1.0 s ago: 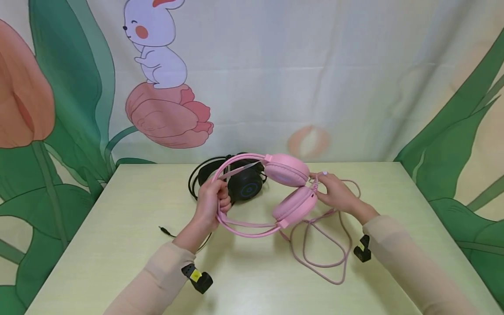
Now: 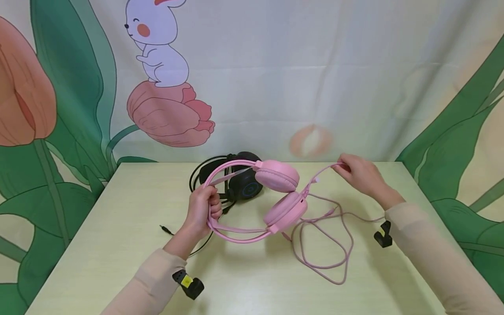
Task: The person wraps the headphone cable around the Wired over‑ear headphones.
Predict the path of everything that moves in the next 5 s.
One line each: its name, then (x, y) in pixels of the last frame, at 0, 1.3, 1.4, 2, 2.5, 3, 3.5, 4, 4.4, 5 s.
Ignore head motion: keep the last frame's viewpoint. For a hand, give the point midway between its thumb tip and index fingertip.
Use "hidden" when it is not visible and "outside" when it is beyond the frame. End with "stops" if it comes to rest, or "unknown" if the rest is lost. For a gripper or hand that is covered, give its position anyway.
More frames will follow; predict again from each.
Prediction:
pink over-ear headphones: (262, 199) (265, 201) (265, 201) (268, 204) (271, 209) (274, 218) (277, 220) (279, 223) (281, 216) (285, 198)
pink headphone cable: (324, 229) (323, 238) (323, 239) (323, 240) (324, 240) (325, 239) (326, 236) (323, 232) (319, 228) hidden
left hand: (214, 189) (221, 187) (221, 186) (227, 185) (232, 188) (235, 193) (233, 195) (232, 196) (230, 191) (232, 181)
right hand: (321, 169) (288, 194) (285, 197) (280, 191) (272, 185) (274, 184) (278, 175) (283, 169) (281, 166) unknown

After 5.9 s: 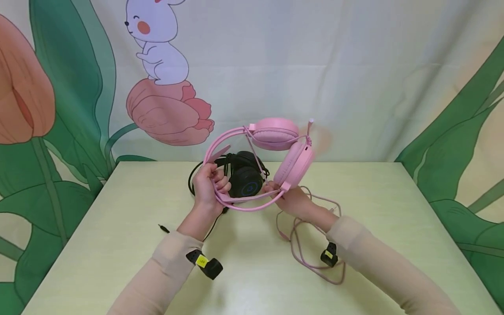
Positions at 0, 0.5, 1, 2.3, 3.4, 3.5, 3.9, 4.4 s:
pink over-ear headphones: (264, 162) (256, 158) (228, 156) (240, 170) (258, 190) (259, 191) (264, 202) (269, 214)
pink headphone cable: hidden (308, 228) (309, 228) (317, 206) (316, 195) (316, 195) (320, 194) (321, 194)
left hand: (214, 167) (209, 164) (189, 163) (200, 163) (222, 170) (224, 171) (230, 177) (228, 182)

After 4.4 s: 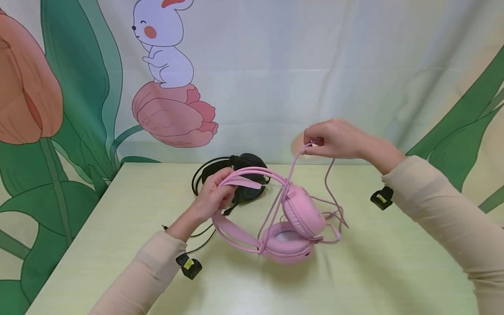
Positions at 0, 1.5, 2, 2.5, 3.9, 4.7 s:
pink over-ear headphones: (272, 216) (283, 202) (279, 185) (270, 172) (223, 162) (229, 168)
pink headphone cable: (324, 197) hidden (285, 211) (296, 213) (292, 206) (303, 196)
left hand: (232, 184) (231, 181) (224, 177) (220, 173) (185, 167) (190, 168)

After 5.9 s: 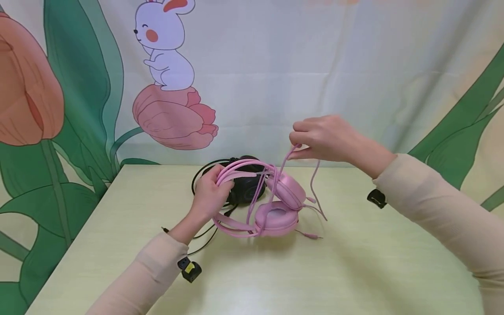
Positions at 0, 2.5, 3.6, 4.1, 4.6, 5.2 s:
pink over-ear headphones: (262, 199) (264, 176) (234, 169) (225, 169) (220, 160) (222, 172)
pink headphone cable: (287, 171) (274, 201) (260, 204) (266, 200) (274, 187) (281, 174)
left hand: (227, 178) (214, 176) (193, 174) (186, 173) (179, 168) (184, 173)
right hand: (287, 153) (255, 201) (276, 218) (293, 203) (306, 189) (316, 151)

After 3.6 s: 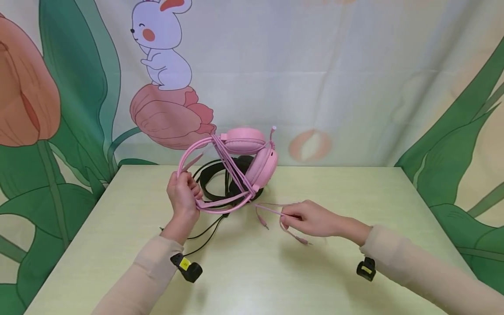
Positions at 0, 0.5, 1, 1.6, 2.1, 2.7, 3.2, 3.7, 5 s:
pink over-ear headphones: (232, 169) (223, 169) (218, 159) (220, 171) (249, 195) (267, 214) (273, 230) (281, 231) (268, 165)
pink headphone cable: (258, 203) (264, 200) (272, 186) (279, 173) (291, 174) (279, 200) (280, 208) (283, 209) hidden
left hand: (191, 173) (184, 172) (177, 168) (183, 173) (210, 180) (227, 189) (232, 198) (233, 196) (216, 169)
right hand: (275, 217) (292, 202) (305, 188) (314, 150) (310, 137) (298, 137) (293, 143) (292, 152) unknown

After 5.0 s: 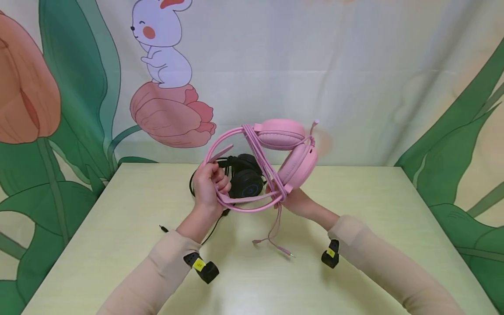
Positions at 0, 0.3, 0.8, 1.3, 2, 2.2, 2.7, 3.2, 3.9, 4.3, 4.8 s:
pink over-ear headphones: (268, 164) (259, 165) (243, 158) (246, 165) (250, 174) (250, 175) (252, 177) (252, 179) (258, 183) stops
pink headphone cable: hidden (266, 179) (251, 176) (252, 179) (248, 174) (249, 176) (251, 177) (253, 177) (259, 179) stops
left hand: (216, 167) (211, 168) (200, 167) (203, 169) (209, 175) (209, 176) (212, 180) (214, 180) (220, 182) stops

